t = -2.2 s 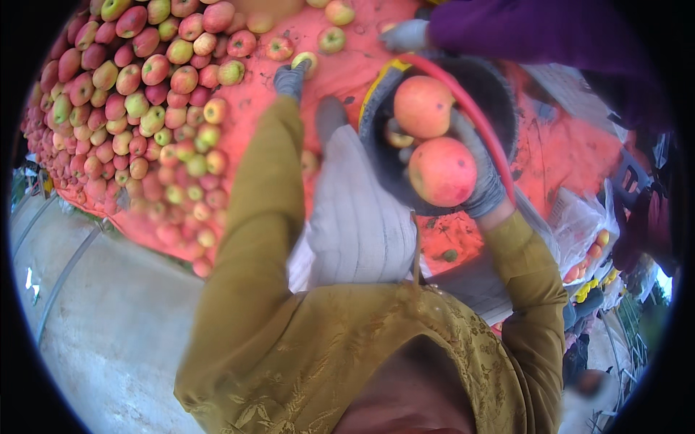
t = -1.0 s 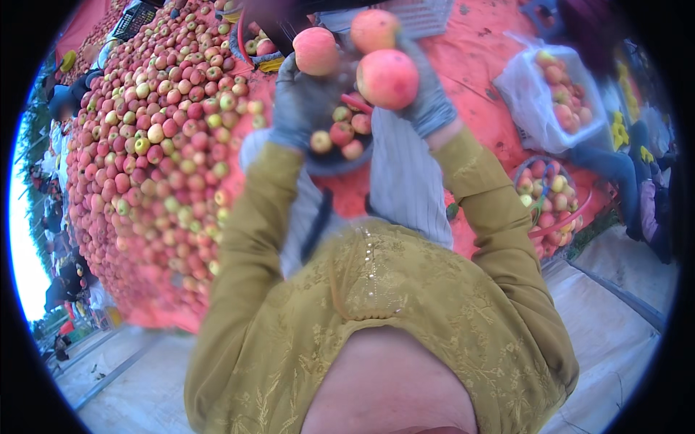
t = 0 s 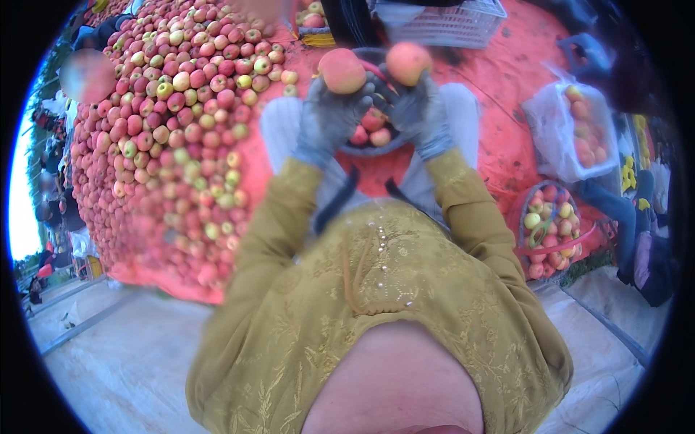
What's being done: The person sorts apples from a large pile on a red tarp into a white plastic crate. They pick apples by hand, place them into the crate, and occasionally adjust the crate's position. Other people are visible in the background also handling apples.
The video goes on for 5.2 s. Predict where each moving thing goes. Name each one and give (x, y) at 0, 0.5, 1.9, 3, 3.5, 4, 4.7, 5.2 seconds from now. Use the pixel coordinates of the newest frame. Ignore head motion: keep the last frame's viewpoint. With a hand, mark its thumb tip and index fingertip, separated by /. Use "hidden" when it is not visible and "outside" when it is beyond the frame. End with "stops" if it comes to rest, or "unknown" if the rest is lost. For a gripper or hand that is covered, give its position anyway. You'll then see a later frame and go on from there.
orange-red apple: (408, 63) (473, 69) hidden hidden hidden hidden hidden hidden
red and pale green apple: (342, 71) (446, 81) hidden hidden hidden hidden hidden hidden
large red apple: hidden hidden hidden (310, 104) (321, 78) (297, 75) (320, 63) (330, 46)
left hand: (317, 78)/(352, 69) (444, 100)/(437, 60) (507, 121)/(510, 110) (316, 115)/(295, 107) (329, 84)/(313, 75) (280, 79)/(301, 76) (313, 59)/(318, 57) (248, 117)/(250, 120)
right hand: (428, 71)/(392, 66) (494, 81)/(460, 63) (562, 80)/(550, 72) (331, 55)/(326, 64) (340, 57)/(337, 67) (331, 62)/(331, 59) (322, 79)/(319, 45) (335, 40)/(329, 50)

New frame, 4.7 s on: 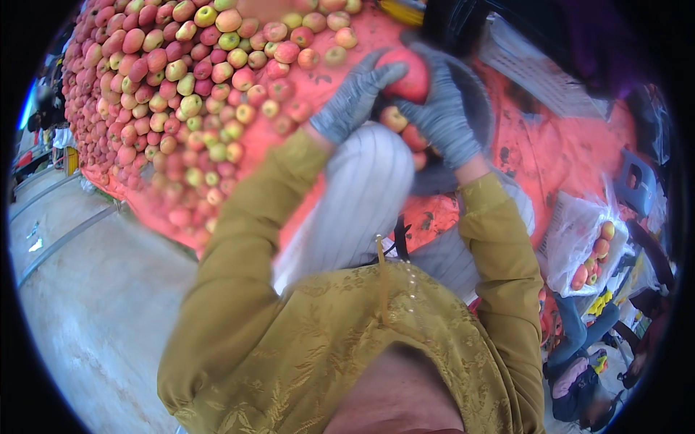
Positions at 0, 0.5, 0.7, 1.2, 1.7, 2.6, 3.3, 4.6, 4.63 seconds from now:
large red apple: (404, 76) (432, 65) (432, 69) (416, 79) (448, 53) (425, 80) (421, 83) (443, 59) (451, 56)
red-orange apple: hidden hidden hidden hidden hidden hidden hidden (326, 53) (339, 51)
left hand: (397, 64)/(402, 58) (272, 74)/(274, 75) (302, 112)/(286, 97) (318, 101)/(319, 103) (322, 95)/(315, 95) (287, 118)/(287, 110) (286, 89)/(268, 87) (314, 69)/(341, 74) (320, 66)/(346, 73)
right hand: (393, 100)/(416, 48) (445, 65)/(424, 61) (458, 65)/(416, 72) (437, 78)/(405, 87) (470, 51)/(432, 54) (446, 75)/(411, 84) (443, 74)/(414, 82) (468, 62)/(428, 57) (473, 62)/(434, 53)

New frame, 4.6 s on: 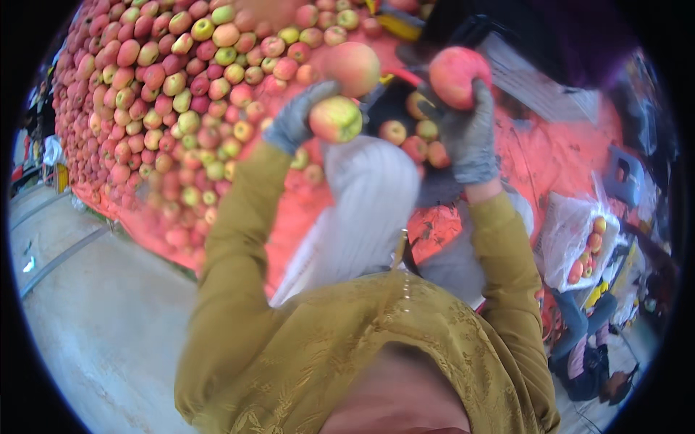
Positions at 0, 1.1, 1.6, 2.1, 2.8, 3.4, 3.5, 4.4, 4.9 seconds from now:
large red apple: (459, 77) (578, 261) hidden hidden hidden hidden hidden hidden hidden
red-orange apple: (351, 69) (582, 276) hidden hidden hidden hidden hidden hidden hidden
yellow-green and red apple: (336, 119) (548, 285) (552, 262) (552, 241) (576, 263) hidden hidden hidden hidden
peach-yellow apple: (300, 158) (300, 158) (300, 158) (300, 158) (300, 158) (300, 158) (300, 158) (300, 158) (308, 135)
left hand: (332, 85)/(356, 92) (556, 287)/(560, 274) (567, 246)/(561, 250) (554, 236)/(547, 242) (552, 241)/(547, 242) (540, 228)/(548, 220) (452, 153)/(480, 146) (332, 163)/(310, 172) (291, 128)/(326, 126)
right hand: (480, 82)/(442, 73) (584, 284)/(586, 268) (588, 271)/(587, 259) (556, 251)/(557, 238) (581, 268)/(578, 259) (585, 233)/(580, 216) (587, 211)/(579, 195) (486, 104)/(458, 87) (403, 106)/(390, 98)

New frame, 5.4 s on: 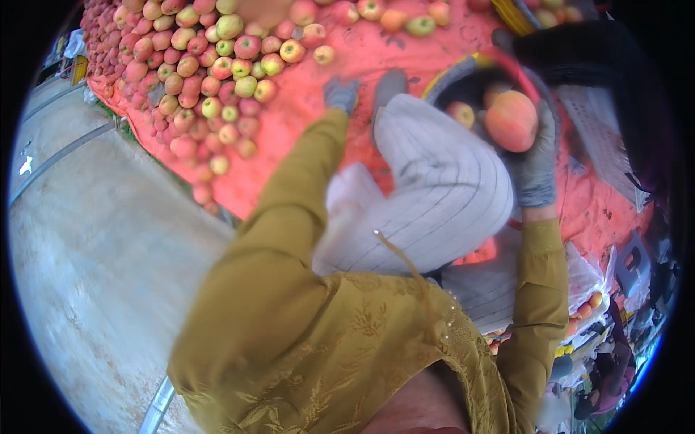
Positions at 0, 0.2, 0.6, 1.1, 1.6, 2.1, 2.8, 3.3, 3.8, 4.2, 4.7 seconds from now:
peach-yellow apple: (511, 120) (513, 137) (485, 141) (489, 151) (501, 156) (499, 153) (498, 154) (505, 159) (557, 184) (585, 203) (582, 273)
large green apple with red blush: hidden (350, 102) (436, 79) (490, 97) (504, 102) (501, 101) (499, 104) (508, 98) (587, 127) (628, 175) (616, 280)
red streaked apple: hidden hidden hidden hidden hidden hidden hidden (380, 23) (499, 112) (502, 78) (595, 223)
small red-yellow apple: hidden hidden hidden hidden hidden hidden hidden (381, 53) (452, 134) (459, 125) (459, 125)
left hand: (358, 82)/(337, 76) (354, 95)/(335, 88) (435, 69)/(427, 62) (466, 67)/(482, 65) (383, 7)/outside (379, 27)/(361, 7) (378, 36)/(368, 10) (374, 32)/(382, 33) (489, 125)/(496, 131) (510, 48)/(522, 85) (625, 214)/(603, 209)
right hand: (545, 100)/(508, 89) (540, 103)/(503, 100) (490, 114)/(489, 95) (500, 117)/(501, 90) (520, 120)/(504, 111) (519, 117)/(502, 110) (517, 120)/(502, 111) (527, 120)/(502, 110) (608, 162)/(567, 129) (640, 214)/(618, 154) (606, 306)/(616, 268)

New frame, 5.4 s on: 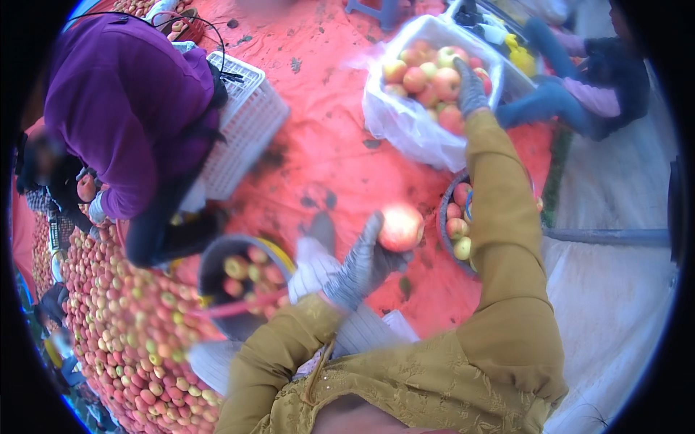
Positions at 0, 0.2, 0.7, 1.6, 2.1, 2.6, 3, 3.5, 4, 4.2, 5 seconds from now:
peach-yellow apple: (446, 82) (437, 69) hidden hidden hidden hidden hidden hidden hidden hidden hidden
red streaked apple: (400, 228) (401, 218) (372, 185) (464, 79) hidden hidden hidden hidden hidden hidden hidden
large pink-orange apple: hidden hidden hidden hidden hidden hidden hidden hidden (200, 369) (197, 384) (192, 383)
left hand: (372, 212)/(407, 219) (376, 204)/(406, 213) (346, 173)/(378, 178) (355, 178)/(379, 177) (336, 194)/(349, 196) (186, 382)/(187, 374) (261, 389)/(265, 388) (201, 355)/(205, 366) (204, 370)/(200, 369) (203, 390)/(194, 382) (213, 346)/(208, 351)
right hand: (455, 62)/(458, 60) (439, 46)/(454, 55) (390, 84)/(392, 69) (433, 61)/(455, 58) (246, 129)/(235, 117) (146, 330)/(143, 325) (191, 409)/(192, 406) (196, 397)/(199, 395) (183, 381)/(189, 374) (178, 370)/(186, 364) (175, 372)/(182, 377)

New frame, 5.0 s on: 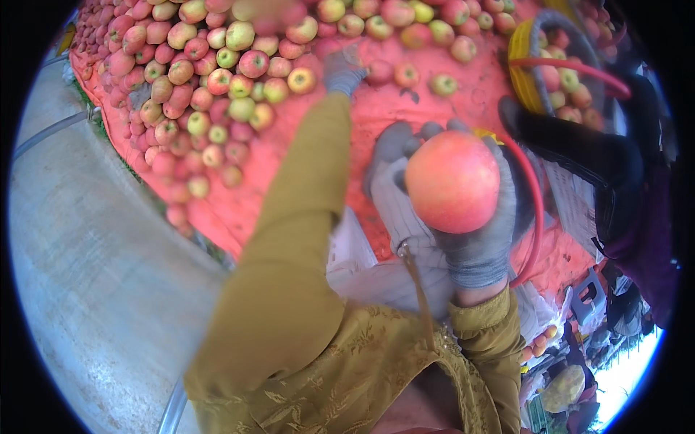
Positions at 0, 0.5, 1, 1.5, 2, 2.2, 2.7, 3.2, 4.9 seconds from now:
large pink-orange apple: (453, 181) (421, 197) (409, 228) (467, 201) (463, 216) (467, 215) (475, 211) (493, 188) (537, 331)
red apple with yellow patch: hidden (369, 115) (415, 150) (508, 130) (500, 133) (504, 133) (510, 132) (532, 131) (539, 344)
yellow and red apple: hidden hidden hidden (383, 55) (397, 52) (378, 55) (371, 109) (365, 116) (521, 346)
dark red apple: (379, 73) (379, 73) (379, 73) (379, 73) (379, 73) (379, 73) (388, 85) (392, 85) (540, 360)
left hand: (371, 68)/(353, 49) (368, 106)/(381, 85) (335, 112)/(359, 110) (379, 93)/(360, 54) (406, 55)/(388, 45) (364, 46)/(380, 48) (390, 98)/(378, 68) (364, 76)/(394, 82) (547, 335)/(532, 334)
right hand: (496, 146)/(451, 124) (434, 162)/(436, 132) (429, 184)/(429, 136) (522, 164)/(487, 141) (517, 164)/(472, 145) (521, 167)/(478, 149) (532, 163)/(488, 140) (546, 161)/(500, 124) (540, 345)/(536, 340)

